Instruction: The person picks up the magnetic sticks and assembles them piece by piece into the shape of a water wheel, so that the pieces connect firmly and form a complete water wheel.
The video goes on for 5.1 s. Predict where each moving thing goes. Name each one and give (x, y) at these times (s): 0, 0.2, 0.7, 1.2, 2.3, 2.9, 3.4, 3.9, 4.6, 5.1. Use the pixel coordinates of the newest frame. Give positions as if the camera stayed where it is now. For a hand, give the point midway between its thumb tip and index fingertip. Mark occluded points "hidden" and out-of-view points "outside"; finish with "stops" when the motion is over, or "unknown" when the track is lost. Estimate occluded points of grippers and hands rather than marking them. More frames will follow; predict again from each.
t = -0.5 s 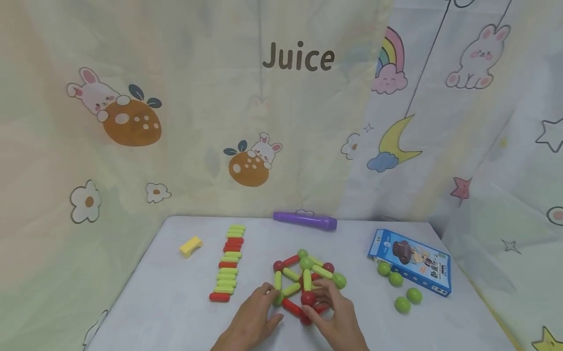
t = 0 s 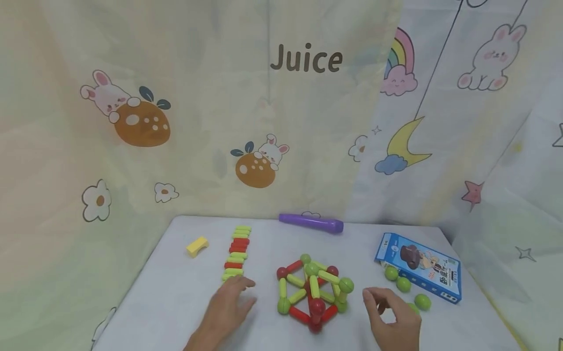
red magnetic stick: (226, 297) (227, 298) (227, 304) (292, 279) (298, 274) (298, 274) (297, 274) (297, 274) (298, 280) (309, 290)
lime green magnetic stick: (230, 290) (230, 290) (230, 290) (230, 290) (230, 291) (274, 294) (287, 295) (285, 295) (295, 307) (315, 318)
red magnetic ball: (317, 306) (317, 306) (317, 306) (317, 306) (317, 306) (317, 306) (317, 306) (317, 307) (330, 296) (343, 290)
left hand: (258, 299) (233, 301) (229, 311) (294, 284) (228, 293) (277, 302) (290, 303) (290, 299) (294, 308) (301, 312)
right hand: (363, 296) (359, 299) (342, 302) (342, 301) (341, 301) (342, 301) (343, 302) (343, 302) (336, 282) (344, 273)

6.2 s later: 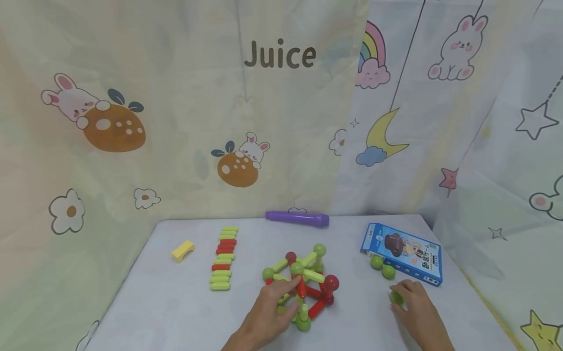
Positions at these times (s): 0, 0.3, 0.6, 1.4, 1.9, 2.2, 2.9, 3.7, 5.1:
lime green magnetic stick: (220, 287) (220, 287) (220, 287) (220, 287) (220, 287) (220, 287) (220, 287) (223, 296) (287, 284)
green magnetic ball: (397, 297) (397, 297) (392, 295) (304, 305) (303, 306) (303, 307) (310, 307) stops
left hand: (304, 292) (304, 293) (283, 300) (277, 318) (277, 319) (277, 320) (251, 294) (222, 302) (286, 292)
right hand: (394, 301) (399, 303) (393, 300) (305, 311) (304, 310) (305, 309) (304, 317) (302, 320) (309, 323)

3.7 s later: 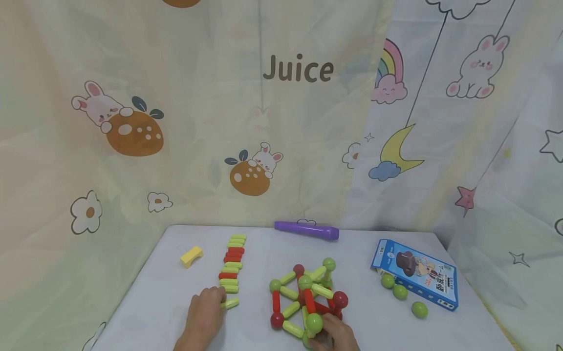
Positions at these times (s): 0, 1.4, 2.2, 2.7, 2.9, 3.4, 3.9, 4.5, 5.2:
red magnetic stick: (310, 300) (310, 300) (310, 300) (310, 300) (310, 300) (310, 300) (318, 297) (322, 288) (322, 288)
lime green magnetic stick: (230, 304) (296, 297) (296, 297) (296, 297) (296, 297) (296, 297) (299, 296) (307, 297) (307, 297)
lime green magnetic stick: (230, 289) (230, 289) (258, 302) (278, 311) (283, 314) (284, 315) (290, 321) (307, 326) (307, 326)
green magnetic ball: (314, 323) (314, 323) (314, 323) (314, 323) (314, 323) (314, 323) (331, 315) (340, 295) (340, 295)
red magnetic ball: (340, 299) (340, 299) (340, 299) (340, 299) (340, 299) (340, 299) (342, 283) (331, 264) (331, 264)
left hand: (228, 310) (294, 305) (230, 308) (283, 315) (289, 318) (289, 312) (289, 325) (291, 338) (292, 338)
right hand: (309, 336) (316, 339) (317, 338) (317, 338) (318, 339) (317, 338) (325, 330) (382, 298) (426, 318)

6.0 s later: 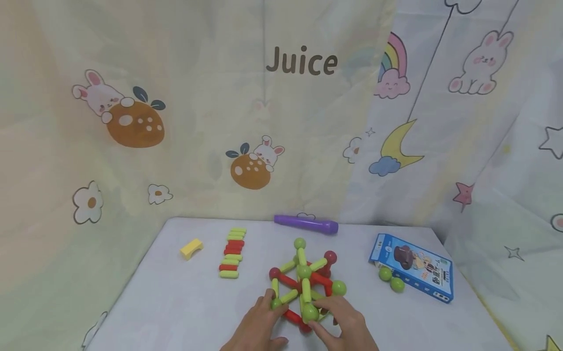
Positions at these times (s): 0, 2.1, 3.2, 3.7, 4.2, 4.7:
red and green magnetic wheel structure: (305, 287) (305, 285) (302, 283) (294, 281) stops
red magnetic stick: (322, 280) (322, 280) (303, 279) (289, 277) stops
lime green magnetic stick: hidden hidden (299, 309) (281, 305) stops
lime green magnetic stick: (306, 290) (306, 290) (287, 269) (279, 263) stops
lime green magnetic stick: (306, 317) (306, 317) (273, 286) (263, 275) (263, 275) hidden
lime green magnetic stick: (229, 274) (229, 274) (229, 274) (229, 274) (232, 289) (274, 282)
green magnetic ball: (339, 288) (339, 288) (303, 298) (282, 293) stops
green magnetic ball: (310, 313) (311, 309) (272, 276) (262, 263) stops
red magnetic ball: (330, 257) (330, 257) (333, 284) (316, 291) stops
left hand: (292, 330) (284, 327) (280, 293) (235, 280) (233, 292) (270, 292)
right hand: (311, 316) (343, 293) (303, 326) (283, 328) (285, 329) (288, 330)

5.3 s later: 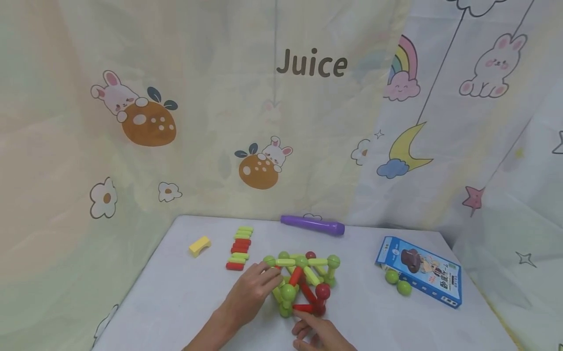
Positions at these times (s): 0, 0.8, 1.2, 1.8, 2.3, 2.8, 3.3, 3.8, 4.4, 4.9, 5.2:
lime green magnetic stick: (287, 303) (287, 303) (287, 303) (287, 303) (287, 303) (287, 303) (287, 303) (287, 303) (279, 292) stops
lime green magnetic stick: (280, 279) (277, 277) (277, 277) (279, 275) (278, 276) (277, 277) (278, 277) (277, 276) (276, 266) stops
green magnetic ball: (289, 292) (289, 292) (289, 292) (289, 292) (289, 292) (289, 292) (289, 292) (289, 292) (279, 281) stops
green magnetic ball: (269, 261) (270, 263) (270, 263) (271, 263) (270, 262) (270, 262) (270, 261) (268, 261) (273, 251) stops
red magnetic ball: (323, 292) (323, 292) (323, 292) (323, 292) (323, 292) (323, 292) (323, 292) (323, 292) (312, 295) stops
left hand: (282, 285) (274, 270) (274, 270) (274, 266) (276, 272) (277, 273) (278, 270) (271, 298) (260, 286) (232, 274) (239, 280)
right hand: (293, 331) (288, 313) (288, 309) (288, 309) (287, 309) (287, 308) (287, 307) (328, 310) (309, 314) stops

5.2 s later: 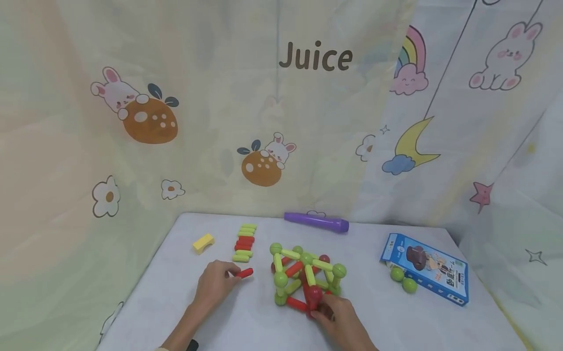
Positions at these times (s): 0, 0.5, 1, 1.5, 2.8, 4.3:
lime green magnetic stick: (290, 253) (290, 253) (290, 253) (290, 253) (302, 250) (300, 249)
lime green magnetic stick: (278, 263) (278, 263) hidden hidden (286, 251) (285, 247)
red magnetic stick: (245, 273) (296, 287) (299, 287) (300, 288) (291, 279) (278, 270)
lime green magnetic stick: (240, 258) (240, 258) (240, 258) (240, 258) (240, 258) (282, 278)
green magnetic ball: (281, 279) hidden hidden hidden (280, 265) (274, 258)
green magnetic ball: (275, 249) (275, 249) (275, 249) (275, 249) (292, 239) (294, 237)
red magnetic ball: (314, 293) (314, 293) (314, 293) (314, 293) (303, 294) (284, 290)
left hand: (243, 278) (294, 288) (297, 290) (297, 290) (283, 289) (277, 282)
right hand: (312, 313) (310, 309) (309, 307) (311, 309) (336, 308) (316, 314)

